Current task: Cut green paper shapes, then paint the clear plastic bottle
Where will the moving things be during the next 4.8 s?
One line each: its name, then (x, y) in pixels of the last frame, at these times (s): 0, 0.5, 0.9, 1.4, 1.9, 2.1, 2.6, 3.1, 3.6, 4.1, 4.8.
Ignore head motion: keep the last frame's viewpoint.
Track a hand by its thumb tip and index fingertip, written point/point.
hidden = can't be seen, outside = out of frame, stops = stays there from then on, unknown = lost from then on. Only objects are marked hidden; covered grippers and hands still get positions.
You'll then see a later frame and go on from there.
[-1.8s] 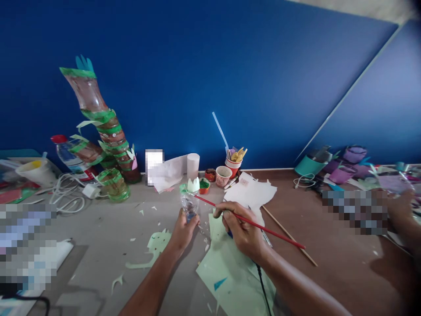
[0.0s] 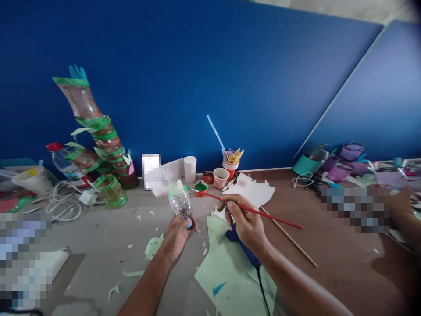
long red paintbrush: (245, 208) (245, 213) (246, 213) (248, 211) (247, 212) (246, 212) (249, 213) (248, 214) (247, 215) (250, 216) (248, 220)
right hand: (229, 202)/(221, 201) (227, 206)/(218, 205) (228, 206)/(219, 205) (230, 204)/(221, 202) (230, 206)/(221, 204) (230, 205)/(221, 204) (231, 206)/(221, 205) (230, 207)/(220, 205) (228, 209)/(218, 208) (230, 208)/(220, 209) (226, 213)/(215, 214)

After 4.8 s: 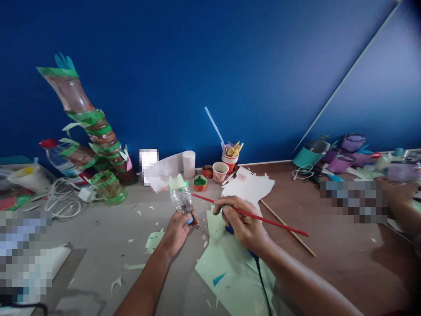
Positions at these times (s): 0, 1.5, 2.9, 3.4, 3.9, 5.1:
long red paintbrush: (247, 213) (247, 216) (248, 219) (251, 215) (257, 216) (247, 217)

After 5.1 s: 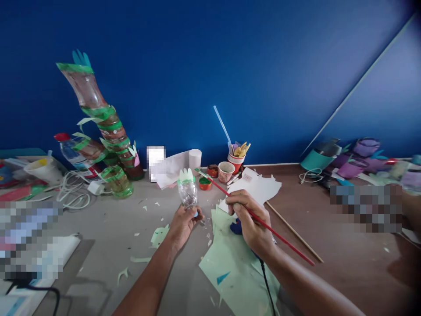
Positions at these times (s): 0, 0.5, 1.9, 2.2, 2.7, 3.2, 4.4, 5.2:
long red paintbrush: (256, 217) (252, 214) (250, 223) (246, 224) (248, 222) (248, 218) (248, 226) (247, 226)
right hand: (235, 204)/(225, 204) (235, 200)/(225, 193) (223, 209)/(214, 208) (221, 211)/(211, 210) (224, 208)/(214, 207) (226, 206)/(217, 203) (224, 212)/(213, 210) (223, 212)/(213, 209)

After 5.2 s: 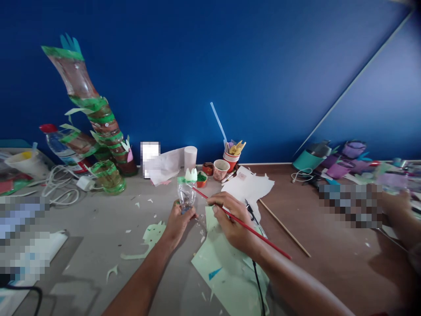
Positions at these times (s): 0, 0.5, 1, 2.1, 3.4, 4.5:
long red paintbrush: (240, 221) (241, 221) (240, 219) (246, 206) (247, 208) (250, 201)
right hand: (217, 208)/(207, 205) (217, 207)/(207, 205) (217, 206)/(207, 204) (226, 195)/(217, 194) (225, 198)/(215, 197) (229, 191)/(220, 192)

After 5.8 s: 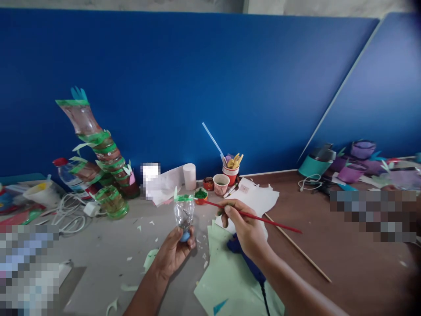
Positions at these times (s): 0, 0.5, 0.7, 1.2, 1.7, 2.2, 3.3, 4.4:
clear plastic bottle top with green paper trim: (184, 213) (183, 212) (184, 213) (179, 214) (178, 212) (177, 212) (173, 213) (178, 213)
long red paintbrush: (247, 215) (253, 207) (247, 209) (245, 207) stops
left hand: (184, 229)/(187, 231) (182, 229)/(190, 225) (180, 230)/(191, 225) (173, 229)/(186, 223) (172, 229)/(177, 236) (172, 226)/(184, 224) (162, 230)/(179, 222) (171, 225)/(186, 226)
right hand: (225, 206)/(218, 207) (232, 201)/(226, 200) (229, 204)/(223, 202) (231, 202)/(226, 201) (233, 200)/(227, 199) (234, 199)/(229, 199) (236, 198)/(231, 197) (234, 200)/(228, 200)

